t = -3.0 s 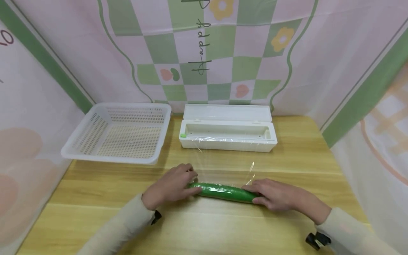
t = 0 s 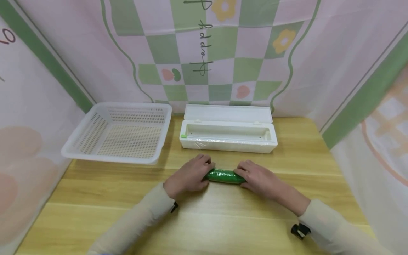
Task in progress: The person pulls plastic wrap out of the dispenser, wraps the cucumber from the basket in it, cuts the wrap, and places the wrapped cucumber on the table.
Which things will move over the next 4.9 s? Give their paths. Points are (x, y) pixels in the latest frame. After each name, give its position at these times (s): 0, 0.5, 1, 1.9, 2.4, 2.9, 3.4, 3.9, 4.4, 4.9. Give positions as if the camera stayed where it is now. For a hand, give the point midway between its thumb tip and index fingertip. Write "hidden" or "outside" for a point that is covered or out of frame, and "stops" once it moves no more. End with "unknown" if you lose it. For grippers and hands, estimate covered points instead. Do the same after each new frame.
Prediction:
green cucumber: (226, 176) (227, 174) (226, 171) (227, 168) (228, 165) (229, 162) (229, 160) (230, 160) (229, 156) (229, 156)
clear plastic wrap sheet: (226, 161) (227, 159) (227, 157) (228, 156) (228, 154) (228, 153) (229, 152) stops
left hand: (220, 173) (220, 172) (219, 170) (224, 167) (224, 162) (225, 160) (223, 159) (222, 153) stops
right hand: (246, 178) (246, 175) (243, 174) (244, 170) (248, 166) (251, 164) (250, 163) (251, 162) (250, 159) (249, 159)

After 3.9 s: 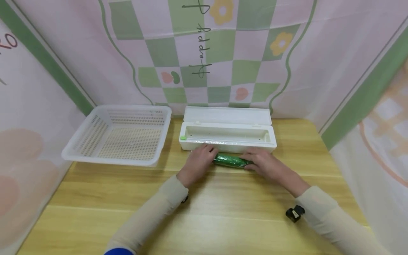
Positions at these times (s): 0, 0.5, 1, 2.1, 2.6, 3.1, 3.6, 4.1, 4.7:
green cucumber: (229, 161) (229, 158) (228, 158) (224, 163) (219, 165) stops
clear plastic wrap sheet: (229, 152) (229, 152) (228, 152) (221, 158) (204, 163) stops
left hand: (221, 154) (224, 157) (222, 156) (194, 140) (197, 136) stops
right hand: (251, 163) (250, 160) (248, 160) (244, 159) (224, 148) (203, 139) (191, 136) (191, 138) (196, 138)

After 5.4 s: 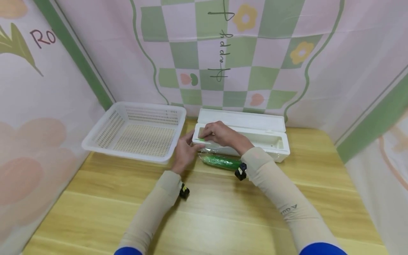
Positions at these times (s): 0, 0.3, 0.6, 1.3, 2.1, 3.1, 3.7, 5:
green cucumber: (235, 164) (235, 164) (235, 164) (235, 164) (235, 164) (235, 164) (241, 165) (243, 177)
clear plastic wrap sheet: (230, 157) (230, 157) (230, 157) (230, 157) (230, 157) (230, 157) (245, 163) (247, 174)
small green slide cutter: (201, 138) (202, 139) (209, 139) (236, 143) (273, 149) hidden (287, 149) (287, 149)
left hand: (209, 135) (209, 136) (209, 136) (209, 136) (209, 137) (210, 138) (207, 155) (232, 169)
right hand: (210, 140) (211, 140) (218, 141) (245, 145) (282, 150) (281, 157) (262, 169) (259, 180)

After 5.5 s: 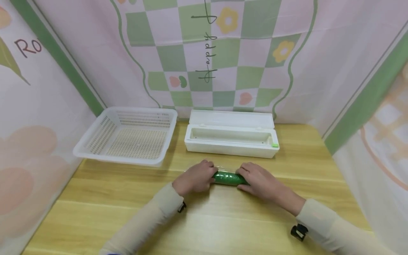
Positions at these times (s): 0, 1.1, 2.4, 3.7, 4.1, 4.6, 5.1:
green cucumber: (229, 178) (229, 169) (228, 169) (228, 166) stops
clear plastic wrap sheet: (229, 176) (229, 169) (228, 169) (228, 166) stops
left hand: (224, 176) (228, 165) (227, 167) (221, 165) (221, 164) (221, 164) (217, 164)
right hand: (245, 181) (243, 172) (243, 172) (256, 169) (260, 165) (257, 172) (253, 166)

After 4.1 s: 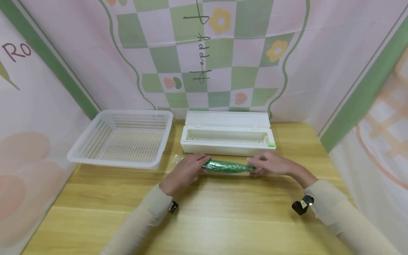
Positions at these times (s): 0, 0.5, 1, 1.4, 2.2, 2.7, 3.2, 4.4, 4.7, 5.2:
green cucumber: (224, 167) (223, 166) (223, 166) (225, 166) (228, 164) (232, 166) (233, 169) (238, 162) (236, 161) (234, 163)
clear plastic wrap sheet: (224, 167) (223, 166) (223, 166) (225, 166) (228, 164) (232, 166) (233, 169) (238, 162) (236, 161) (234, 163)
left hand: (218, 165) (217, 165) (214, 165) (219, 168) (221, 163) (214, 164) (214, 168) (216, 157) (214, 155) (212, 159)
right hand: (256, 165) (254, 173) (250, 166) (249, 167) (253, 167) (261, 167) (262, 169) (267, 167) (264, 168) (261, 168)

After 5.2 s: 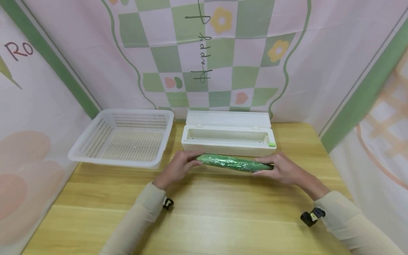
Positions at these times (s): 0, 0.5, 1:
left hand: (213, 159) (210, 169) (207, 167)

